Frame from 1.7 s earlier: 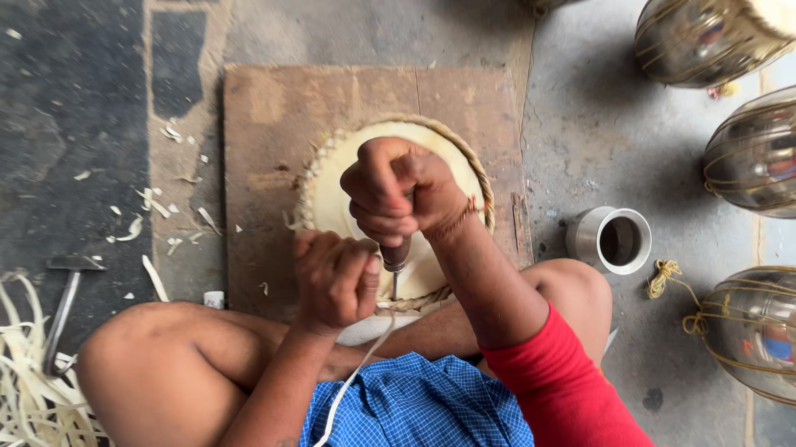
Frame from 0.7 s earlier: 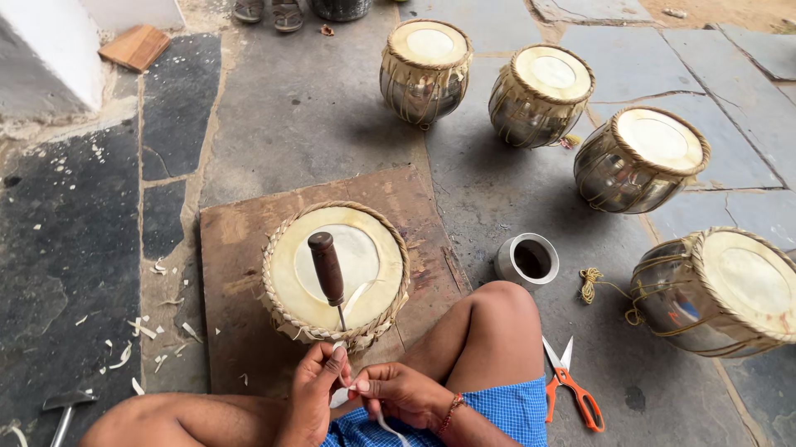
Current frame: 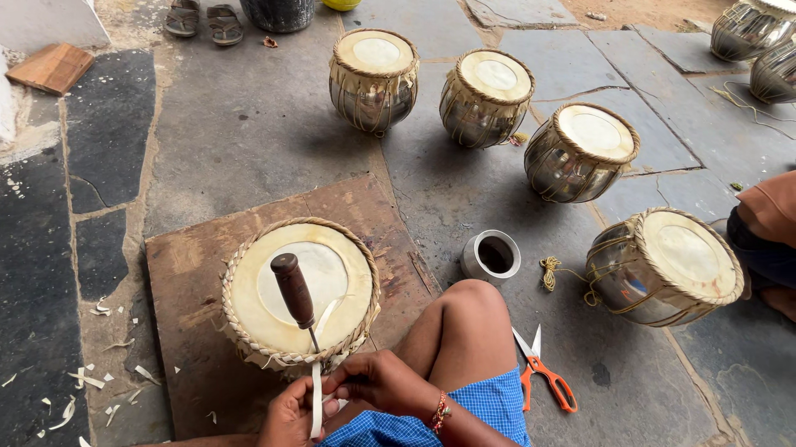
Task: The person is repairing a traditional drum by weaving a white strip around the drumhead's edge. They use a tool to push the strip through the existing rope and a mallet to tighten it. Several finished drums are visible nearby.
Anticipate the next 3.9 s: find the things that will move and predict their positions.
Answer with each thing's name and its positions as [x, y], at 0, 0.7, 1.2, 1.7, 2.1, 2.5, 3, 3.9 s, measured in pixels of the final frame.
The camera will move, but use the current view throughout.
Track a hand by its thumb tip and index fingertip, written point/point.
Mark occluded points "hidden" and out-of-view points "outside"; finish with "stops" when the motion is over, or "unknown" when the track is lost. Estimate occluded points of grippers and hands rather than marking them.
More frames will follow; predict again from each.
wooden-handled awl: [296, 298] [296, 298] [304, 298] [313, 303] [310, 292] [404, 215] [431, 397] [389, 390]
long white hide strip: [318, 400] [322, 395] [325, 400] [329, 399] [331, 400] [345, 384] [339, 384] [331, 362]
left hand: [336, 401]/[336, 384] [323, 384]/[326, 383] [322, 384]/[322, 380] [329, 375]/[324, 373] [336, 365]/[342, 348] [348, 360]/[362, 345] [341, 353]/[353, 339] [334, 358]/[328, 324]
right hand: [337, 396]/[331, 387] [316, 294]/[325, 252] [277, 273]/[278, 254] [296, 274]/[291, 259] [299, 285]/[307, 258] [441, 243]/[417, 227] [413, 422]/[391, 408] [353, 322]/[360, 317]

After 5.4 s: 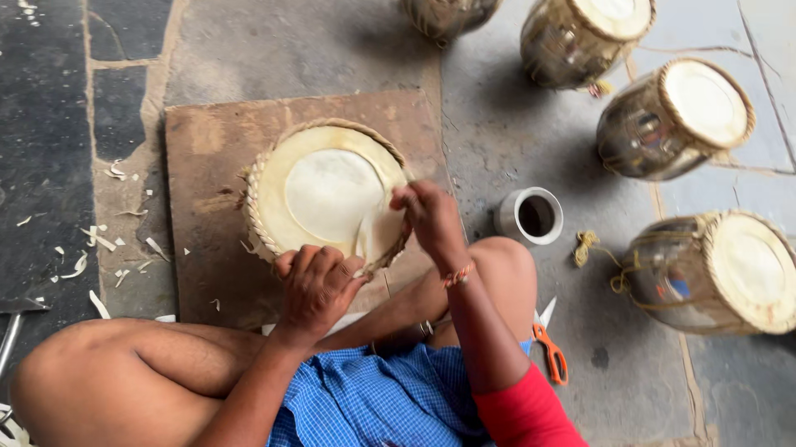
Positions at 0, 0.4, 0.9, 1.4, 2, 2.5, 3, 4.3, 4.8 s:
wooden-handled awl: [413, 335] [429, 327] [437, 251] [372, 188] [346, 237] [406, 279] [413, 280] [384, 317] [401, 343]
long white hide strip: [377, 223] [359, 200] [359, 200] [359, 200] [359, 200] [359, 200] [359, 200] [387, 198] [350, 205]
short white hide strip: [362, 236] [362, 236] [362, 236] [362, 236] [362, 236] [362, 236] [362, 236] hidden [384, 287]
left hand: [363, 285]/[358, 268] [339, 275]/[339, 259] [356, 282]/[359, 256] [352, 277]/[351, 255] [353, 276]/[341, 241] [352, 275]/[345, 256] [348, 269]/[347, 267] [371, 230]/[356, 232] [368, 269]/[368, 263]
right hand: [400, 196]/[396, 207] [394, 353]/[396, 330] [442, 283]/[444, 218] [444, 187]/[459, 149] [381, 269]/[430, 247] [450, 313]/[418, 277] [448, 312]/[426, 278] [387, 327]/[385, 294] [413, 285]/[394, 280]

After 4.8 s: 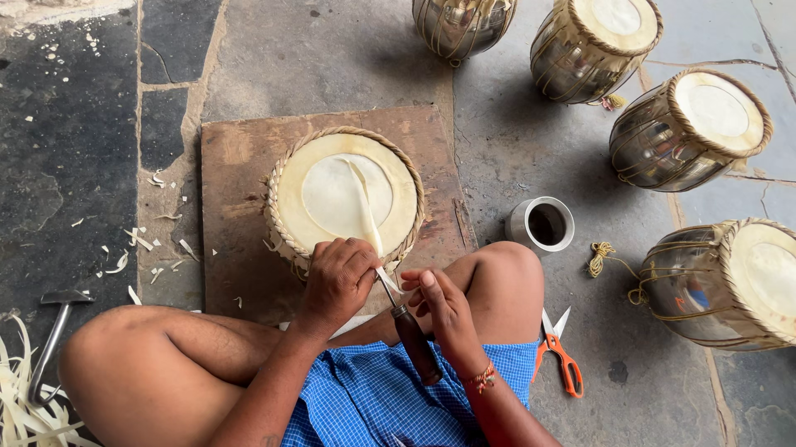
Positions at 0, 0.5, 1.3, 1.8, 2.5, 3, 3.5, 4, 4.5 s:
wooden-handled awl: [409, 333] [409, 333] [409, 333] [409, 333] [409, 333] [409, 333] [396, 328] stops
short white hide strip: [392, 283] [371, 267] [363, 257] [361, 252] [370, 262] [368, 261] [358, 249] [360, 250] [367, 262]
left hand: [377, 266]/[375, 259] [388, 281]/[380, 295] [370, 270]/[359, 272] [371, 259]/[358, 269] [377, 279]/[368, 276] [371, 270]/[363, 271] [357, 263]/[349, 263] [358, 264]/[350, 266] [371, 276]/[362, 274]
right hand: [420, 281]/[402, 278] [387, 290]/[386, 296] [369, 239]/[376, 203] [437, 247]/[428, 266] [375, 283]/[392, 287] [380, 282]/[389, 282] [379, 336]/[377, 298] stops

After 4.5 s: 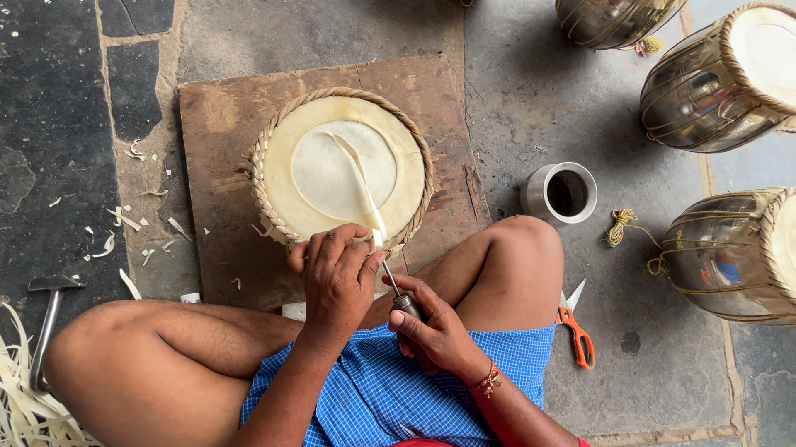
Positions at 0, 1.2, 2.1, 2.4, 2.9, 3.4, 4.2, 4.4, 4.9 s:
wooden-handled awl: [405, 307] [391, 333] [391, 333] [391, 333] [391, 333] [391, 333] [421, 171] [393, 150] [355, 142]
short white hide strip: [377, 237] [370, 242] [385, 263] [371, 263] [374, 278] [394, 266] stops
left hand: [382, 252]/[371, 251] [369, 258]/[362, 247] [373, 271]/[369, 234] [372, 272]/[371, 237] [374, 266]/[360, 248] [374, 274]/[362, 244] [373, 263]/[362, 254] [370, 259]/[363, 256] [376, 256]/[362, 258]
right hand: [394, 315]/[386, 279] [378, 258]/[378, 249] [459, 288]/[451, 309] [375, 271]/[387, 267] [391, 293]/[394, 304] [428, 321]/[418, 300] [470, 121]/[478, 92] [443, 109]/[454, 89] [387, 135]/[426, 94]

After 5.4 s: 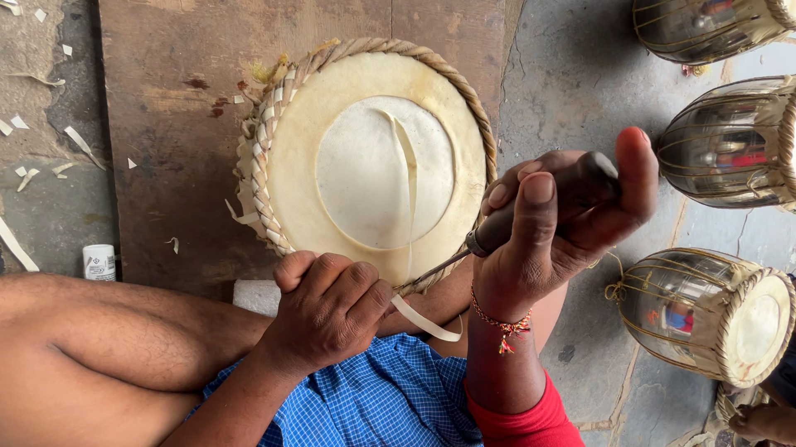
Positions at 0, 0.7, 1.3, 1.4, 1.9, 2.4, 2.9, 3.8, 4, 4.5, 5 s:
wooden-handled awl: [510, 221] [519, 242] [530, 239] [524, 250] [524, 256] [492, 364] [482, 368] [520, 366] [452, 363] [450, 358] [436, 371]
left hand: [396, 293]/[379, 291] [390, 287]/[382, 290] [386, 291]/[380, 294] [388, 294]/[380, 293] [380, 286]/[377, 292] [390, 288]/[384, 282] [388, 281]/[384, 283] [396, 272]/[394, 268] [402, 273]/[396, 272] [410, 274]/[391, 268] [402, 265]/[391, 262]
right hand: [539, 177]/[630, 143] [564, 214]/[614, 205] [567, 201]/[620, 194] [570, 216]/[614, 208] [560, 259]/[600, 227] [491, 394]/[480, 331] [479, 386]/[475, 335] [503, 367]/[491, 307] [432, 369]/[445, 314] [422, 369]/[424, 308] [435, 338]/[402, 294]

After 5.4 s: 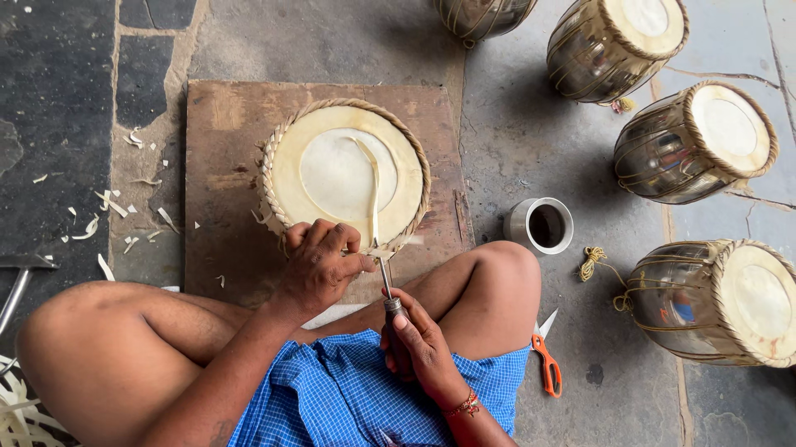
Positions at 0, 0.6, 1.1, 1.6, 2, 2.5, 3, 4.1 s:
wooden-handled awl: [393, 315] [418, 345] [418, 345] [418, 345] [418, 345] [418, 345] [401, 329] [396, 332]
long white hide strip: [373, 186] [411, 258] [421, 208] [405, 253] [407, 278] [400, 267] [366, 234] [365, 233]
short white hide strip: [388, 250] [388, 250] [378, 268] [394, 293] [394, 293] hidden hidden hidden
left hand: [364, 267]/[369, 271] [377, 233]/[379, 225] [379, 227]/[371, 222] [378, 241]/[384, 232] [376, 242]/[372, 236] [422, 296]/[403, 298] [362, 252]/[345, 256] [357, 252]/[348, 256]
right hand: [399, 316]/[386, 292] [438, 286]/[453, 249] [360, 299]/[364, 294] [419, 260]/[427, 244] [441, 310]/[427, 305] [421, 299]/[416, 268] [384, 336]/[383, 301] [387, 333]/[376, 305]

